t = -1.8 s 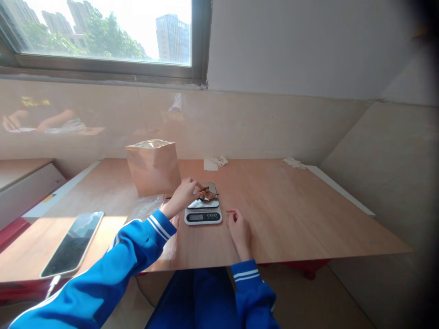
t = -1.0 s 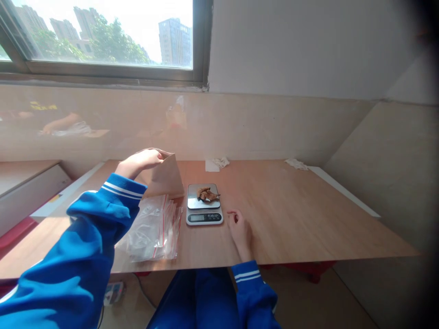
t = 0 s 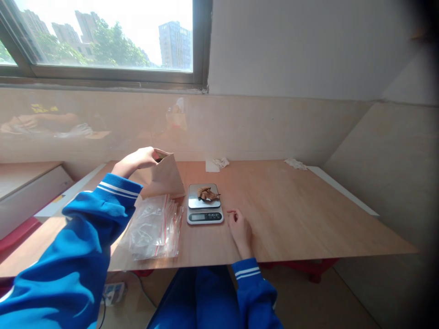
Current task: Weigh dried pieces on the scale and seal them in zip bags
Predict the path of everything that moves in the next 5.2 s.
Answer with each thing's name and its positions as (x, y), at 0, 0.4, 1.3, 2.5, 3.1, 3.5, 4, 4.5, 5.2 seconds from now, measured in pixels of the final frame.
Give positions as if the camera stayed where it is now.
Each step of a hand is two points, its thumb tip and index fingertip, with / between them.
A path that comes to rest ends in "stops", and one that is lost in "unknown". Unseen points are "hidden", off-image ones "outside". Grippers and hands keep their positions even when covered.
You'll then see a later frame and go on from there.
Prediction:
clear zip bag with red seal: hidden hidden hidden hidden hidden hidden (153, 228) (156, 227) (174, 203)
dark curled dried peel: hidden (153, 151) (201, 205) (182, 231) (185, 232) (196, 232) (236, 211) stops
tan dried peel piece: hidden (155, 157) (214, 216) (194, 202) stops
right hand: (233, 215)/(228, 214) (233, 215)/(228, 214) (223, 219)/(219, 210) (214, 202)/(213, 190) (215, 213)/(209, 208) (200, 226)/(197, 222) (243, 204)/(240, 205) (244, 207)/(241, 205) (214, 204)/(202, 204)

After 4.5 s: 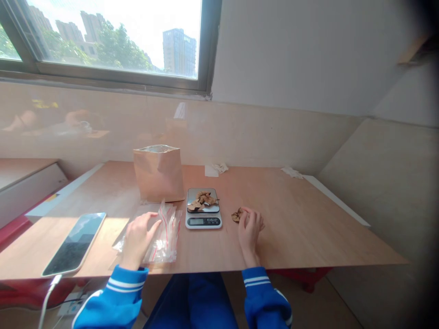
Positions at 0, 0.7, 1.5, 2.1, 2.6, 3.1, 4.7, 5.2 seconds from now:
clear zip bag with red seal: (155, 230) (176, 206) (176, 203) (176, 201) (172, 201) (174, 203) (195, 202) (202, 231)
bunch of brown dried peel pieces: (206, 199) (206, 199) (203, 198) (201, 198) (202, 197) hidden (196, 204) (202, 228)
left hand: (162, 222)/(159, 218) (159, 207)/(161, 201) (165, 204)/(166, 194) (164, 203)/(165, 194) (160, 202)/(163, 196) (162, 202)/(164, 196) (178, 208)/(177, 202) (190, 222)/(193, 217)
right hand: (243, 214)/(241, 211) (215, 209)/(202, 209) (215, 199)/(215, 198) (204, 199)/(202, 193) (199, 210)/(193, 207) (200, 190)/(198, 181) (204, 212)/(209, 203) (216, 223)/(209, 221)

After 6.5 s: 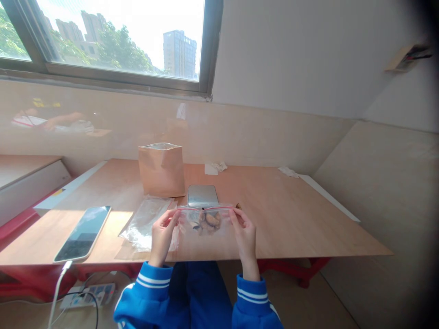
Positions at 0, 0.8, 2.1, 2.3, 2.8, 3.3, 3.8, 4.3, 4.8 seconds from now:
left hand: (180, 214)/(182, 214) (180, 213)/(181, 215) (183, 213)/(184, 217) (180, 213)/(181, 215) (180, 214)/(178, 216) (186, 216)/(186, 214) stops
right hand: (231, 212)/(228, 211) (229, 212)/(225, 212) (221, 214)/(220, 211) (220, 214)/(216, 214) (222, 214)/(220, 212) (224, 212)/(218, 212) (224, 212)/(219, 213) (226, 211)/(220, 214) (218, 215)/(214, 216)

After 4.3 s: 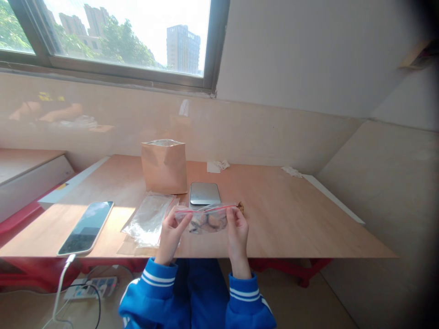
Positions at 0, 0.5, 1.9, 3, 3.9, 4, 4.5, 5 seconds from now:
left hand: (191, 215)/(191, 212) (189, 214)/(188, 214) (191, 213)/(192, 210) (197, 216)/(199, 212) (200, 217)/(200, 213) (201, 217)/(201, 214) (199, 216)/(199, 216) (204, 218)/(204, 217)
right hand: (229, 209)/(223, 212) (220, 212)/(217, 213) (223, 211)/(214, 213) (223, 212)/(216, 214) (218, 215)/(217, 214) (217, 215)/(217, 214) (214, 218)/(212, 215) (213, 218)/(212, 219)

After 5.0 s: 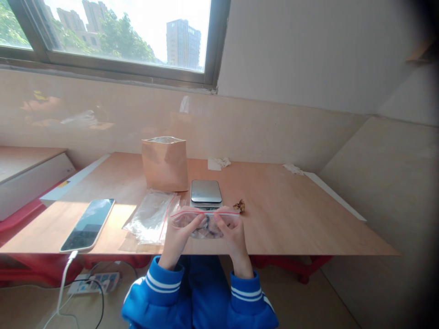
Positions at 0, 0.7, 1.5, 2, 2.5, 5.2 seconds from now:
clear zip bag with red seal: (206, 224) (206, 223) (206, 222) (202, 226) (201, 227) (247, 189)
bunch of brown dried peel pieces: (206, 227) (207, 226) (206, 226) (204, 229) (201, 230) (249, 191)
left hand: (205, 216)/(204, 214) (206, 216)/(207, 215) (203, 212)/(203, 210) (190, 207)/(198, 215) (173, 204)/(189, 203) unknown
right hand: (214, 215)/(213, 216) (211, 214)/(210, 216) (209, 210)/(208, 214) (230, 206)/(211, 211) (215, 217)/(206, 212) (176, 206)/(170, 200)

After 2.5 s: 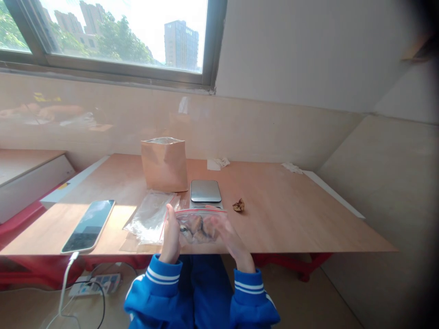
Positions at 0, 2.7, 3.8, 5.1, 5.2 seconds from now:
kraft paper pouch: (165, 164) hidden (173, 200) (169, 193) (169, 193)
clear zip bag with red seal: (201, 226) (247, 189) stops
bunch of brown dried peel pieces: (201, 228) (248, 190) stops
right hand: (214, 216)/(206, 212) (176, 206)/(170, 200) (170, 213)/(162, 201) (176, 210)/(167, 202) (177, 211)/(168, 204)

